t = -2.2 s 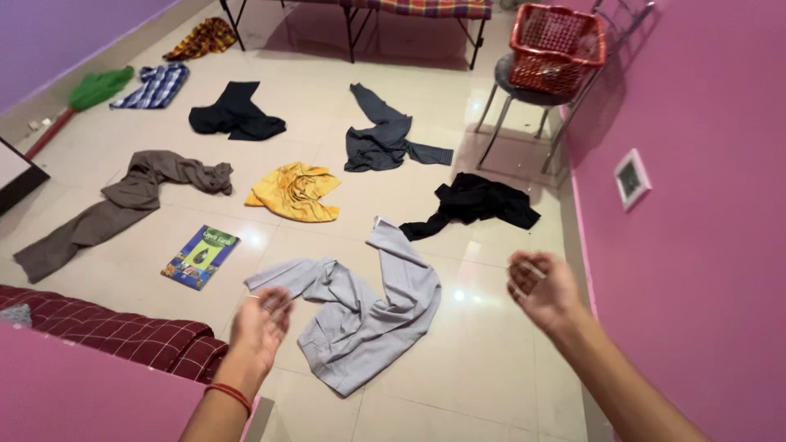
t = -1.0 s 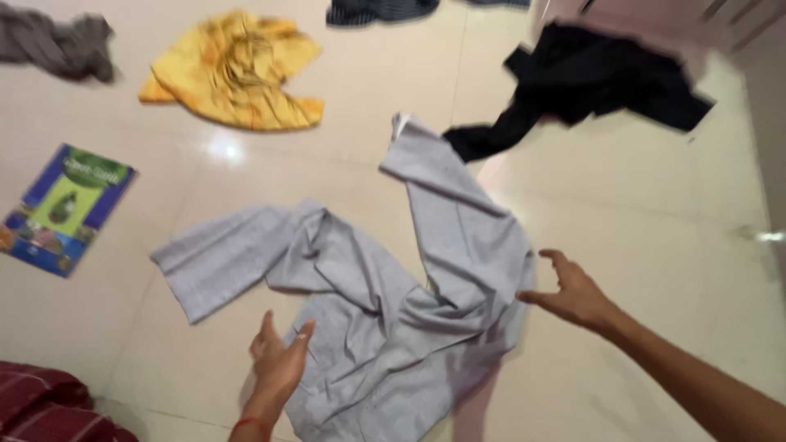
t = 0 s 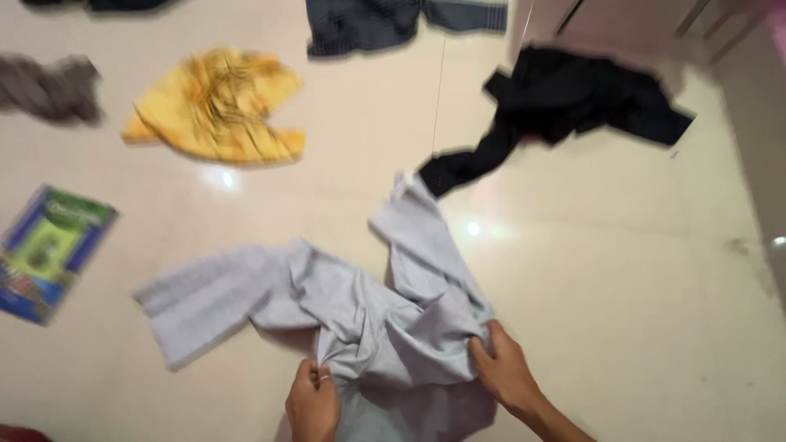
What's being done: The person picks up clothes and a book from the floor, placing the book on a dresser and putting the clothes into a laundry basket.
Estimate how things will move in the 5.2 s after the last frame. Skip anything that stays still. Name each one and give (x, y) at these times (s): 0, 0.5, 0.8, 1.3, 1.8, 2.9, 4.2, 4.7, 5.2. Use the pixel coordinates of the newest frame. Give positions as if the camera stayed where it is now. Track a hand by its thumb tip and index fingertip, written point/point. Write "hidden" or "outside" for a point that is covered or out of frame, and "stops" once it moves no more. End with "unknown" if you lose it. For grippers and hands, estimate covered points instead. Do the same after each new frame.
light gray trousers: (387, 338) (473, 183) hidden hidden hidden hidden outside outside outside
left hand: (324, 367)/(320, 368) (277, 114)/(292, 145) unknown
right hand: (468, 334)/(475, 322) (625, 135)/(651, 124) unknown

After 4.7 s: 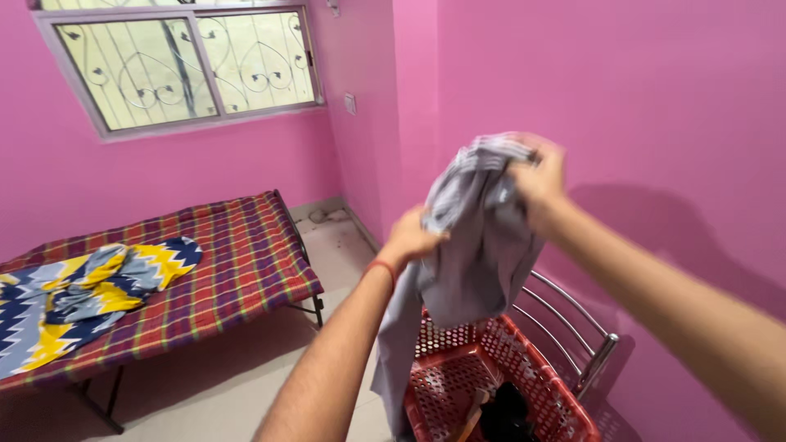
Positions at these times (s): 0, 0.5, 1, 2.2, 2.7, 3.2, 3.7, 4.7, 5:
light gray trousers: (473, 252) (420, 365) stops
left hand: (445, 233)/(430, 206) (433, 284)/(430, 284) (436, 319)/(436, 322) outside outside outside outside outside outside
right hand: (511, 170)/(506, 145) (487, 261)/(479, 261) (513, 309)/(502, 321) outside outside outside outside outside (477, 435)/outside

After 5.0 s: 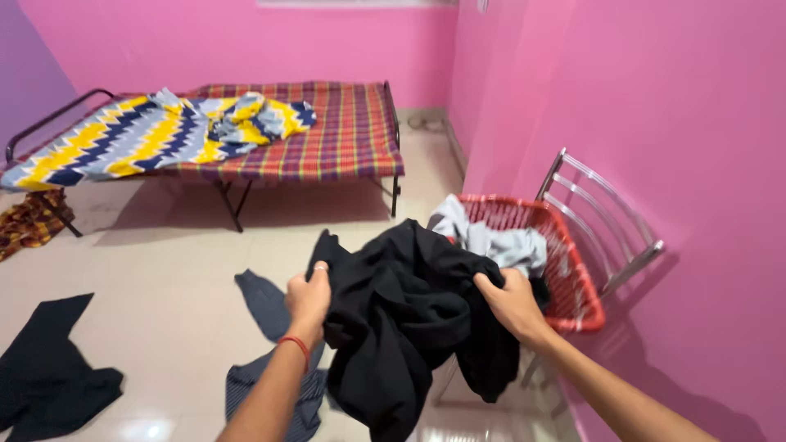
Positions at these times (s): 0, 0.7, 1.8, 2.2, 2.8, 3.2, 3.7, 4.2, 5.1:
black shirt: (411, 313) (501, 173) (524, 233) (510, 243) (500, 281) (500, 281) hidden hidden hidden
left hand: (322, 263)/(320, 276) (435, 121)/(412, 103) (486, 130)/(451, 134) (480, 124)/(464, 147) (420, 145)/(418, 159) (273, 195)/(285, 203) outside unknown
right hand: (478, 275)/(488, 291) (570, 92)/(570, 114) (553, 158)/(559, 170) (540, 163)/(543, 172) (519, 168)/(513, 167) (427, 163)/(424, 181) (153, 279)/(166, 303) outside outside

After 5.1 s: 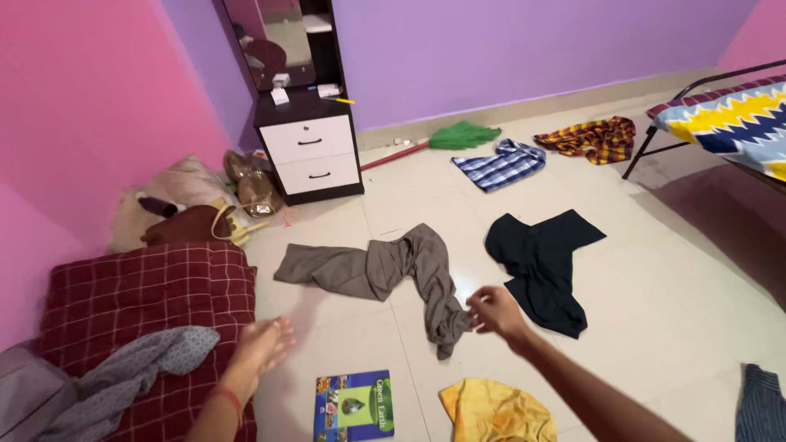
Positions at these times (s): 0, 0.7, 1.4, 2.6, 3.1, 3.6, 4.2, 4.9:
Green Earth book: (352, 406) (352, 406) (360, 412) (351, 327) (313, 231) (304, 164) (295, 134) (276, 130)
left hand: (285, 322)/(290, 325) (290, 382)/(294, 393) (334, 421)/(309, 427) (317, 339)/(313, 334) (283, 259)/(278, 256) (243, 159)/(236, 159) (260, 157)/(254, 159) (227, 161)/(241, 167)
right hand: (469, 299)/(468, 306) (410, 371)/(414, 366) (388, 405)/(401, 400) (382, 317)/(387, 308) (346, 225)/(353, 218) (337, 168)/(345, 163) (303, 147)/(311, 148) (290, 159)/(288, 165)

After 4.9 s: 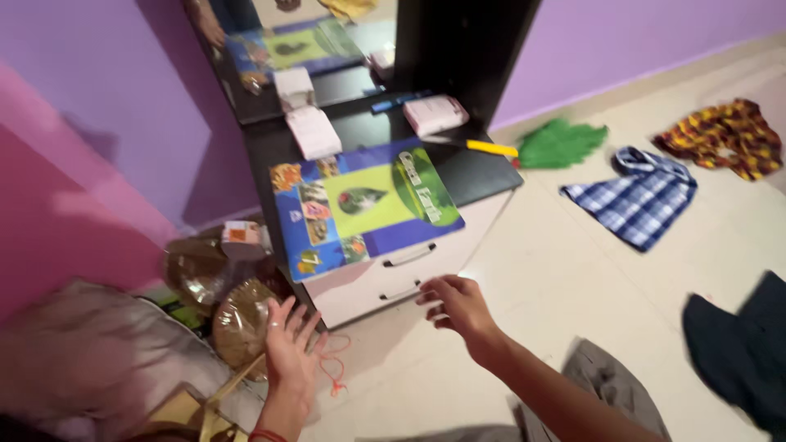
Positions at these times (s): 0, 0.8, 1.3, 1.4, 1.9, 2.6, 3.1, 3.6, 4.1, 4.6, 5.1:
brown trousers: (602, 393) (602, 393) (602, 393) (602, 393) (558, 409) (621, 378) outside hidden hidden hidden hidden
left hand: (268, 305)/(292, 295) (433, 439)/outside (480, 434)/(475, 438) (490, 433)/(488, 434) (508, 415)/(479, 436) (535, 317)/(528, 329) (758, 206)/(728, 232) outside unknown
right hand: (432, 283)/(421, 291) outside (595, 429)/(596, 425) (595, 423)/(597, 415) (587, 427)/(607, 396) (688, 380)/(693, 408) outside unknown

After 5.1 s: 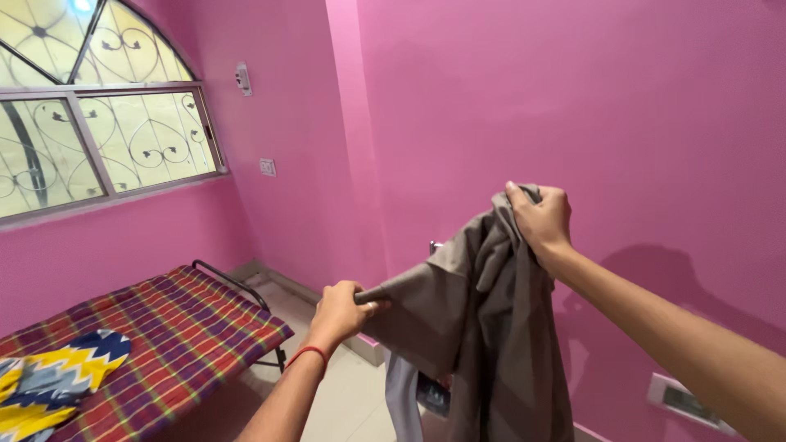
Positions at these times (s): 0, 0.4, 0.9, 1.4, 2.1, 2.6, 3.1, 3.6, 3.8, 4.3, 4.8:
brown trousers: (491, 313) (473, 212) (475, 297) (475, 297) (475, 297) (475, 297) hidden hidden hidden hidden hidden
left hand: (389, 308)/(365, 302) (402, 198)/(400, 211) (398, 270)/(398, 279) (349, 263)/(352, 274) outside outside unknown
right hand: (510, 184)/(519, 215) (474, 108)/(486, 134) (470, 240)/(478, 239) (426, 228)/(435, 239) (360, 313)/(370, 330) (338, 386)/(352, 402) outside outside outside outside outside

